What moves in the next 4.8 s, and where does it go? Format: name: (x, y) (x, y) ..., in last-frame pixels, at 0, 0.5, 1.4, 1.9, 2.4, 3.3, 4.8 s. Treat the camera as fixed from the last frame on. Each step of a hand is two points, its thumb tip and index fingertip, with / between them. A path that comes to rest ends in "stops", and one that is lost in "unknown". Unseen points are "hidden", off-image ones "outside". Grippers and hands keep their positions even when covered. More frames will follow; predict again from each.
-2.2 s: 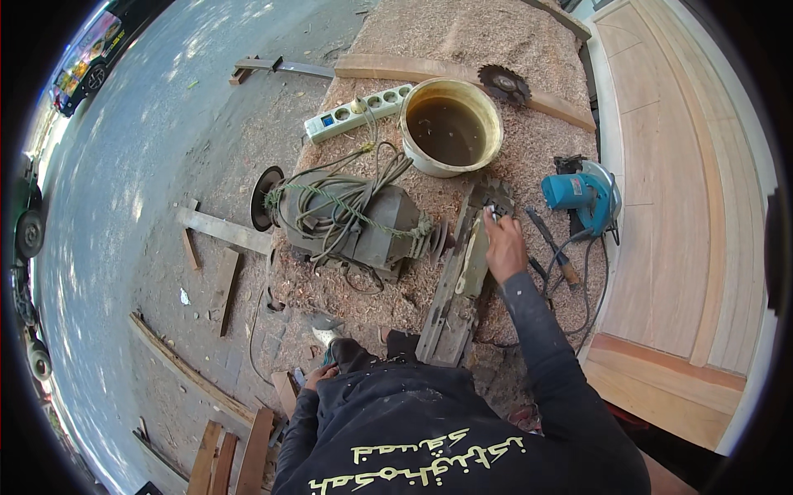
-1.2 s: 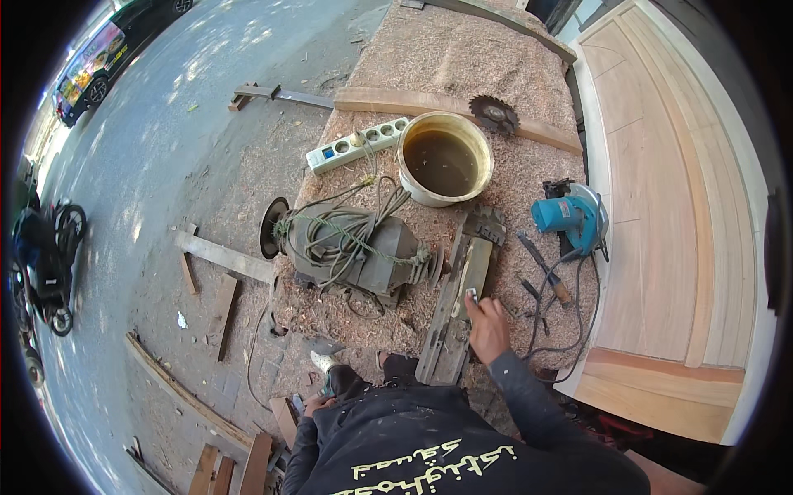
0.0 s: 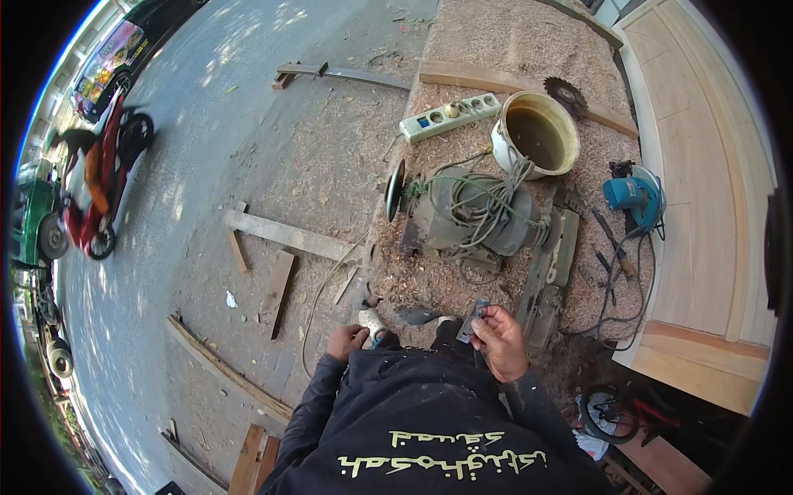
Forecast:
small flat metal blade: (472, 322) (391, 268) (381, 302) (382, 286) (393, 279) (394, 244) (392, 234)
left hand: (368, 334)/(366, 335) (380, 296)/(383, 295) (369, 306)/(368, 307) (363, 296)/(366, 300) (373, 288)/(375, 293) (382, 263)/(381, 264) (387, 238)/(385, 240)
right hand: (476, 321)/(474, 317) (398, 269)/(399, 268) (390, 290)/(388, 300) (397, 285)/(388, 290) (404, 267)/(399, 274) (405, 244)/(401, 248) (397, 222)/(394, 220)

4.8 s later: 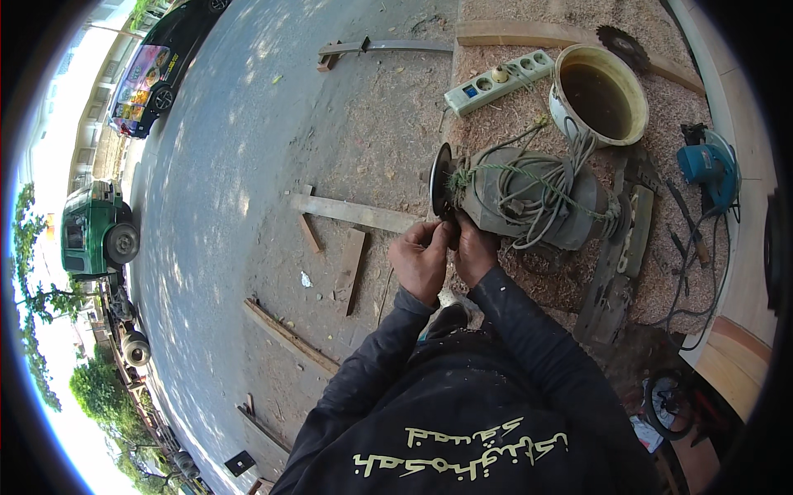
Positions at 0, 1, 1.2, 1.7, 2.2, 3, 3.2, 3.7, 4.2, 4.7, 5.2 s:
small flat metal blade: (451, 220) (449, 221) (448, 220) (446, 223) (445, 226) (441, 228) (440, 228) (438, 230) (437, 234) stops
left hand: (444, 226)/(444, 227) (446, 227)/(444, 228) (446, 229)/(444, 229) (442, 233)/(444, 233) (441, 238)/(441, 240) (438, 245)/(440, 245) (438, 245)/(441, 246) (437, 251)/(439, 250) (434, 257)/(437, 259) (434, 262)/(436, 263) (432, 265)/(435, 267)
right hand: (456, 207)/(453, 204) (458, 206)/(453, 211) (456, 208)/(450, 212) (456, 209)/(450, 214) (454, 211)/(450, 214) (451, 214)/(447, 223) (450, 214)/(446, 224) (449, 218)/(444, 228) (447, 223)/(444, 230) (445, 226)/(444, 237) (445, 229)/(443, 237)

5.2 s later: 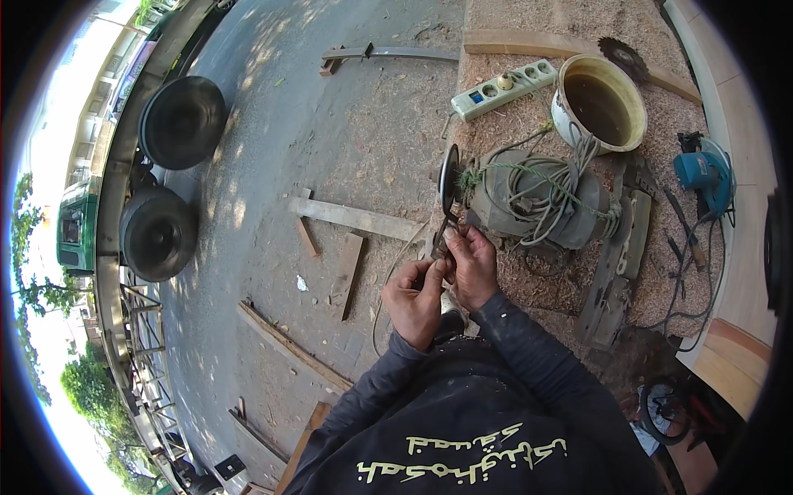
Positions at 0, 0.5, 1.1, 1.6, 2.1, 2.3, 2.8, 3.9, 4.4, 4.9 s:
small flat metal blade: (440, 239) (448, 235) (454, 219) (454, 219) (453, 220) (453, 222) (452, 224) (446, 227) (444, 229) (443, 232)
left hand: (438, 264)/(440, 266) (444, 260)/(444, 261) (451, 229)/(450, 229) (449, 227)/(448, 228) (451, 229)/(451, 230) (451, 230)/(450, 230) (450, 234)/(448, 237) (442, 246)/(444, 246) (443, 250)/(445, 253) (441, 255)/(443, 257)
right hand: (451, 229)/(449, 237) (456, 228)/(452, 232) (461, 210)/(459, 208) (460, 209)/(458, 209) (460, 210)/(457, 211) (460, 210)/(457, 211) (460, 212)/(456, 212) (456, 215)/(453, 226) (456, 217)/(452, 228) (453, 221)/(451, 227)

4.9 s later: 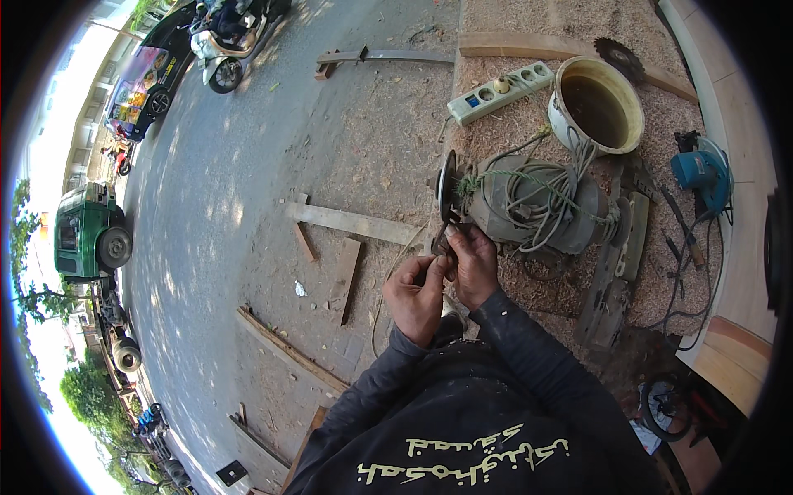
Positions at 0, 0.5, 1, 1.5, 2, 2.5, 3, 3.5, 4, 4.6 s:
small flat metal blade: (441, 239) (440, 242) (439, 245) (449, 227) (454, 226) (453, 228) (449, 230) (446, 234) (443, 237) (440, 239)
left hand: (440, 262)/(442, 264) (439, 266)/(439, 264) (436, 271)/(437, 269) (446, 247)/(445, 249) (448, 233)/(445, 234) (449, 235)/(446, 238) (447, 242)/(444, 243) (445, 249)/(443, 250) (442, 255)/(443, 257) (440, 259)/(440, 260)
right hand: (451, 227)/(449, 234) (450, 232)/(449, 239) (448, 235)/(448, 243) (461, 221)/(456, 221) (460, 217)/(455, 211) (459, 218)/(453, 213) (458, 218)/(454, 218) (457, 221)/(454, 221) (455, 223)/(452, 230) (454, 228)/(451, 232)

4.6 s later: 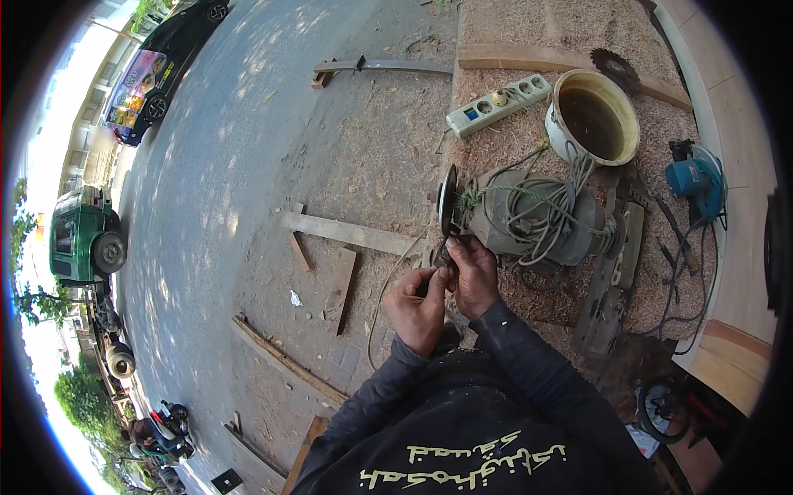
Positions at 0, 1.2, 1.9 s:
small flat metal blade: (440, 251) (431, 285) (434, 306)
left hand: (440, 272)/(440, 272) (404, 289)/(406, 286) (415, 298)/(419, 296)
right hand: (453, 240)/(450, 245) (440, 290)/(441, 289) (441, 291)/(441, 291)

